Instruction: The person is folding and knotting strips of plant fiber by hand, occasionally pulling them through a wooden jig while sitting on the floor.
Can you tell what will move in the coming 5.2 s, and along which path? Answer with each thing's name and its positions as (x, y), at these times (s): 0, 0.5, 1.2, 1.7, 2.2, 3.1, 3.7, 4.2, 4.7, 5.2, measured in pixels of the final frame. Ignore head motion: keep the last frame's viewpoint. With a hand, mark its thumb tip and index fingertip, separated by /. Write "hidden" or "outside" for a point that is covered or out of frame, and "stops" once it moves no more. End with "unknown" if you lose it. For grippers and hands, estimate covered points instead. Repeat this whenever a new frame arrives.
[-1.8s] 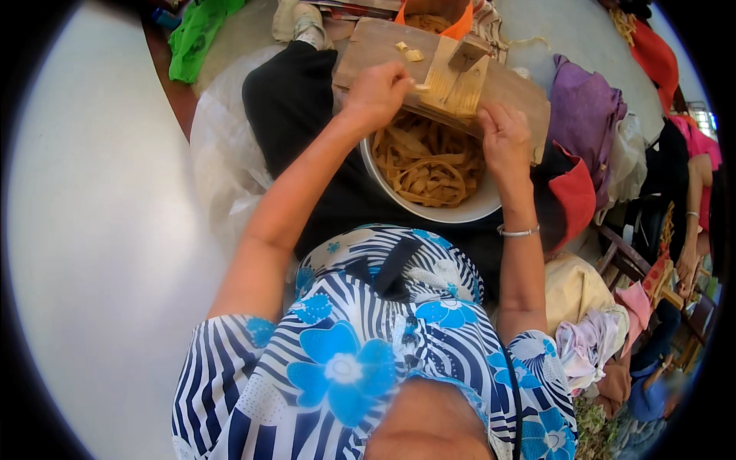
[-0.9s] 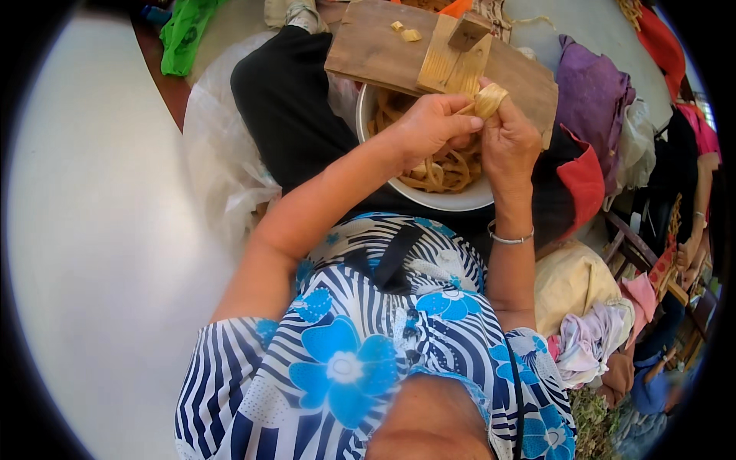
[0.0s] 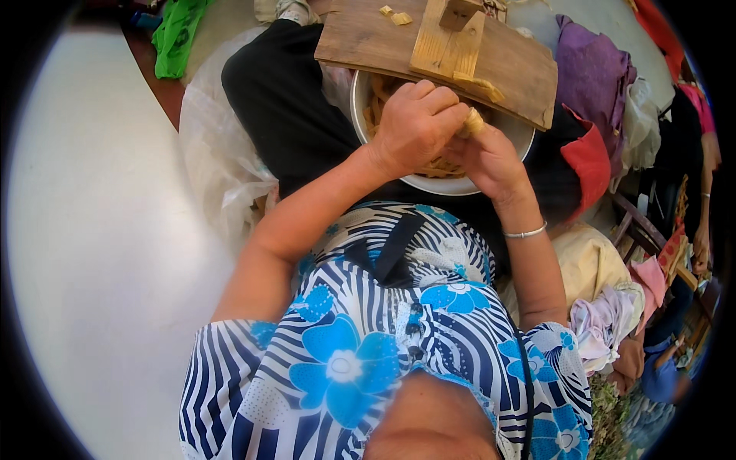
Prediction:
long tan fiber strip: (473, 122) (480, 96) (464, 106) (459, 51) (460, 46) (473, 102) (481, 87) (462, 105) (461, 128) (464, 107)
left hand: (454, 126)/(463, 112) (474, 103)/(467, 100) (444, 113)/(440, 108) (426, 48)/(430, 55) (431, 34)/(430, 40) (472, 100)/(470, 108) (480, 106)/(485, 109) (446, 113)/(441, 118) (442, 132)/(451, 121) (465, 112)/(468, 99)
right hand: (472, 113)/(448, 114) (476, 110)/(472, 107) (478, 110)/(476, 113) (499, 66)/(502, 82) (496, 59)/(499, 76) (481, 84)/(483, 89) (478, 90)/(472, 71) (465, 104)/(460, 100) (456, 121)/(439, 131) (463, 116)/(457, 109)

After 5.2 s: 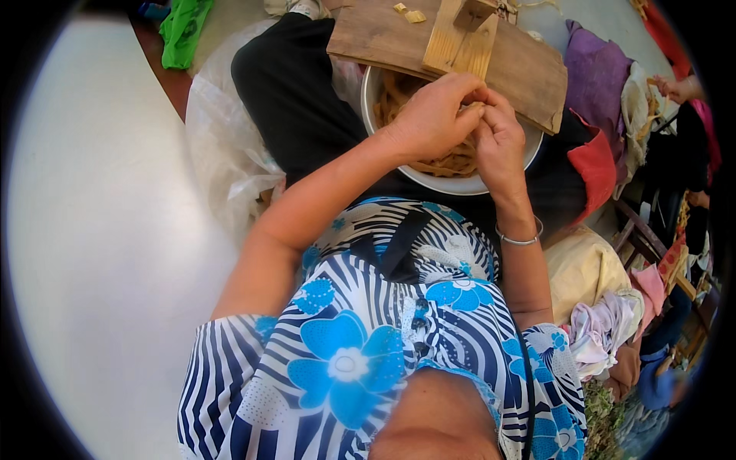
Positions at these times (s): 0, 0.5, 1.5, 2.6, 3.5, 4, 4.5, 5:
long tan fiber strip: (474, 107) (480, 103) (472, 97) (459, 72) (530, 74) (488, 102) (481, 108) (510, 97)
left hand: (475, 112)/(478, 99) (469, 122)/(469, 132) (470, 88)/(465, 102) (446, 68)/(444, 72) (489, 88)/(497, 109) (451, 113)/(457, 103) (435, 82)/(446, 74) (485, 113)/(495, 108)
right hand: (473, 115)/(467, 108) (503, 80)/(494, 74) (490, 95)/(480, 87) (480, 77)/(484, 75) (502, 90)/(508, 63) (518, 100)/(531, 64) (501, 102)/(489, 119) (493, 92)/(482, 75)

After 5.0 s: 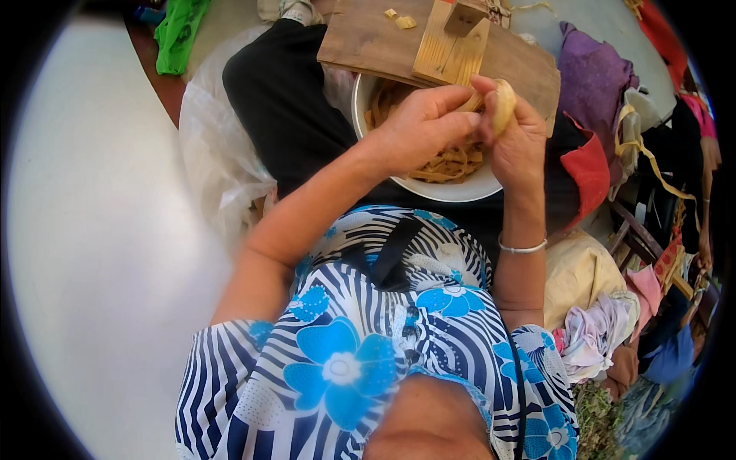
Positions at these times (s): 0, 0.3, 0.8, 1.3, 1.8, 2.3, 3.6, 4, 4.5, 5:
long tan fiber strip: (501, 103) (488, 94) (474, 122) (469, 103) (465, 119) (467, 82) (472, 173) (479, 94) (467, 118) (456, 124)
left hand: (477, 121)/(486, 114) (482, 119)/(489, 115) (464, 127)/(471, 113) (457, 114)/(456, 117) (431, 121)/(432, 116) (429, 71)/(434, 73) (472, 110)/(475, 127) (477, 117)/(477, 125) (439, 121)/(446, 112) (457, 133)/(457, 117)
right hand: (485, 99)/(474, 81) (484, 96)/(483, 76) (472, 115)/(452, 109) (479, 110)/(478, 107) (486, 128)/(488, 124) (501, 100)/(506, 107) (467, 169)/(439, 166) (481, 105)/(474, 78) (463, 116)/(453, 118) (454, 126)/(444, 113)

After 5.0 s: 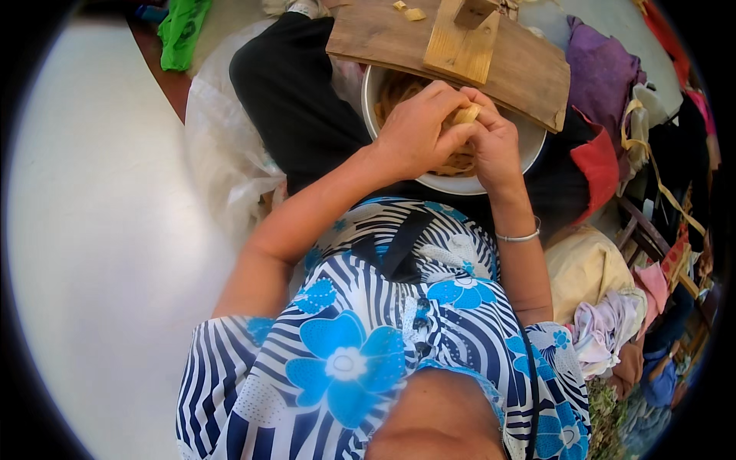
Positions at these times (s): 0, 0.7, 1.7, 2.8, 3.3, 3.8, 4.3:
long tan fiber strip: (466, 115) (472, 106) (454, 48) (494, 81) (480, 122) (481, 102) (478, 101)
left hand: (467, 124)/(467, 108) (444, 120)/(442, 119) (428, 27)/(424, 29) (486, 105)/(493, 104) (461, 128)/(468, 115) (479, 99)/(476, 96) (443, 112)/(447, 108)
right hand: (463, 117)/(453, 104) (526, 91)/(525, 71) (493, 63)/(492, 59) (491, 83)/(491, 65) (477, 117)/(458, 118) (492, 107)/(487, 102) (513, 93)/(504, 92)

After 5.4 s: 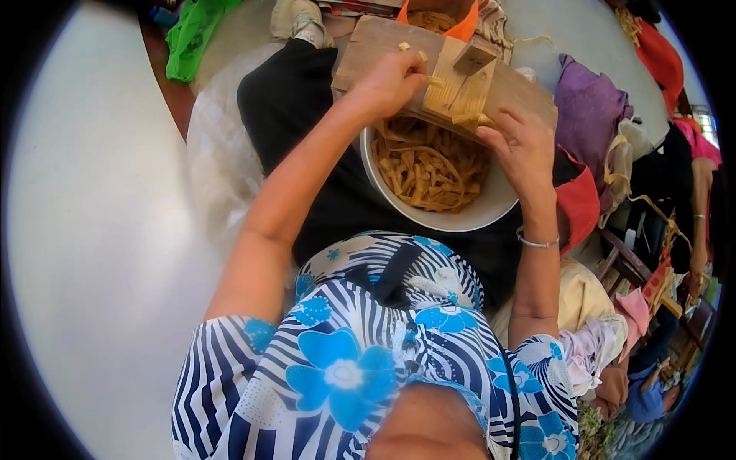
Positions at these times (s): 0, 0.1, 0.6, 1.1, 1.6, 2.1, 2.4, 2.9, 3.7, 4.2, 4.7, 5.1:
long tan fiber strip: (443, 92) (463, 124) (488, 222) (482, 138) (468, 164) (474, 152) (469, 149) (471, 130) (439, 92) (456, 189) (492, 136) (485, 147)
left hand: (425, 79)/(421, 77) (452, 112)/(451, 113) (486, 154)/(486, 166) (473, 160)/(473, 163) (461, 173)/(468, 157) (468, 146)/(464, 164) (449, 172)/(442, 178) (444, 118)/(444, 122) (429, 88)/(425, 89) (473, 139)/(464, 150) (482, 161)/(489, 155) (473, 165)/(478, 171)
right hand: (488, 121)/(496, 112) (481, 125)/(493, 103) (484, 228)/(461, 223) (480, 143)/(482, 132) (470, 158)/(451, 150) (484, 150)/(481, 147) (512, 133)/(504, 125) (497, 134)/(493, 144) (496, 120)/(507, 109) (453, 196)/(443, 204) (486, 142)/(488, 117) (481, 145)/(478, 130)

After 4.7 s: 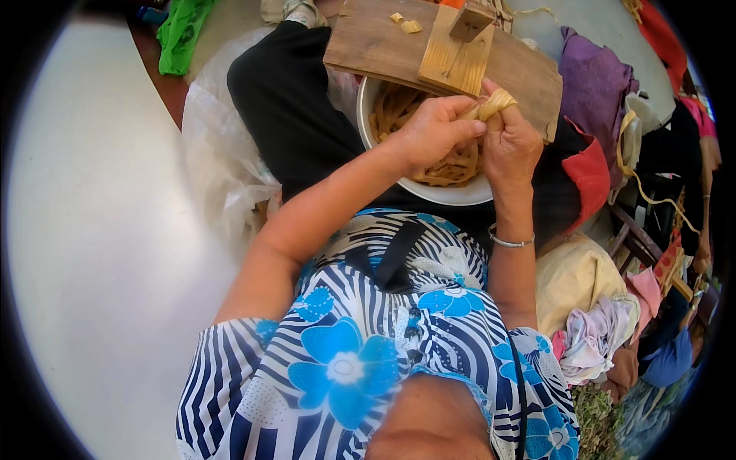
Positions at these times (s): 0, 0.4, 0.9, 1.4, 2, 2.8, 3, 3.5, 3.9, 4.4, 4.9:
long tan fiber strip: (492, 103) (487, 116) (474, 135) (483, 123) (467, 126) (455, 64) (463, 51) (455, 97) (450, 145) (491, 88) (470, 127)
left hand: (484, 130)/(490, 124) (475, 135)/(481, 142) (449, 142)/(455, 131) (477, 129)/(470, 121) (448, 144)/(449, 151) (431, 60)/(436, 61) (436, 47)/(440, 48) (453, 77)/(452, 79) (455, 91)/(447, 107) (479, 114)/(481, 115) (453, 131)/(467, 117)
right hand: (487, 110)/(487, 84) (481, 114)/(478, 99) (466, 137)/(453, 140) (474, 132)/(469, 121) (505, 113)/(506, 97) (486, 68)/(480, 68) (489, 58)/(483, 57) (471, 74)/(470, 64) (456, 150)/(451, 158) (481, 95)/(485, 78) (467, 126)/(450, 125)

